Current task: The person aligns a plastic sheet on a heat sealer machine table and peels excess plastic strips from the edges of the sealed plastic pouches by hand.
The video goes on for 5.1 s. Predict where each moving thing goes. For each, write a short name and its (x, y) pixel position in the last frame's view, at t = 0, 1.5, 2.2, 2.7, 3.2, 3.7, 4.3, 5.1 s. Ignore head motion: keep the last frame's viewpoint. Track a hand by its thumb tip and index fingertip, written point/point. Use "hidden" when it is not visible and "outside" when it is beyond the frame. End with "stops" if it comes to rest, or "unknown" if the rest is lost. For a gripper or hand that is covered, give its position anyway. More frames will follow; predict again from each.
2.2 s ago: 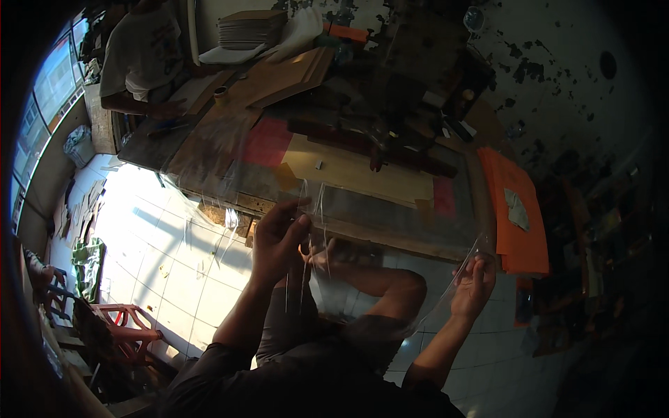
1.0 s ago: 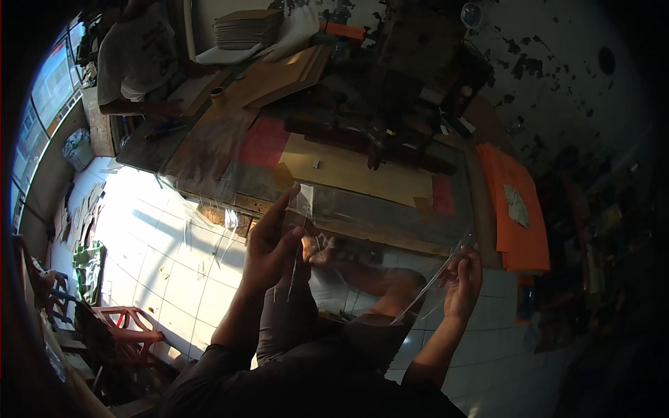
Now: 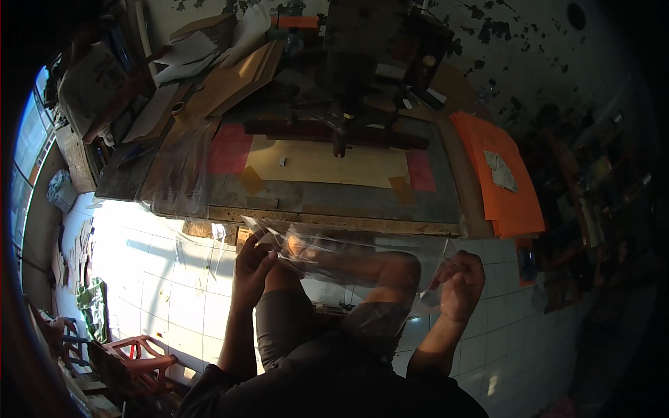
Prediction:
clear plastic pouch: (353, 276) (460, 212) (478, 238) (471, 243) (454, 266) (384, 289) (314, 292) (338, 294)
left hand: (274, 254)/(266, 229) (352, 302)/(358, 286) (274, 247)/(270, 227) (283, 242)/(266, 220) (381, 290)/(378, 268) (290, 284)/(294, 295) (258, 276)/(267, 291) (241, 256)/(249, 279)
right hand: (459, 278)/(454, 250) (513, 288)/(518, 270) (528, 279)/(532, 266) (520, 280)/(526, 267) (482, 296)/(504, 271) (435, 303)/(470, 319) (346, 304)/(357, 269) (410, 285)/(414, 266)

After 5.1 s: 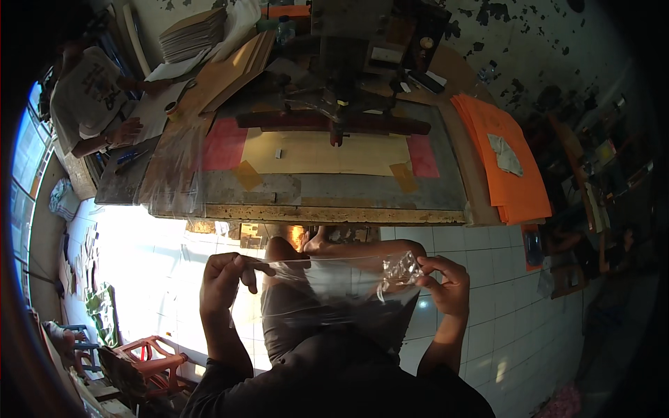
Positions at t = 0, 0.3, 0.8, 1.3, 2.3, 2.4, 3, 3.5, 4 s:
clear plastic pouch: (340, 293) (347, 294) (359, 277) (357, 280) (369, 278) (369, 278) (351, 296) (349, 280) (352, 290)
left hand: (238, 257)/(248, 280) (262, 260)/(278, 274) (327, 259)/(339, 259) (338, 262)/(338, 262) (352, 272)/(350, 263) (353, 272)/(350, 262) (356, 280)/(362, 273) (340, 276)/(330, 269) (335, 280)/(334, 272)
right hand: (415, 280)/(418, 260) (436, 251)/(435, 240) (371, 275)/(377, 267) (403, 263)/(395, 267) (416, 269)/(409, 269) (418, 270)/(411, 270) (364, 291)/(371, 262) (374, 264)/(373, 257) (395, 250)/(390, 248)

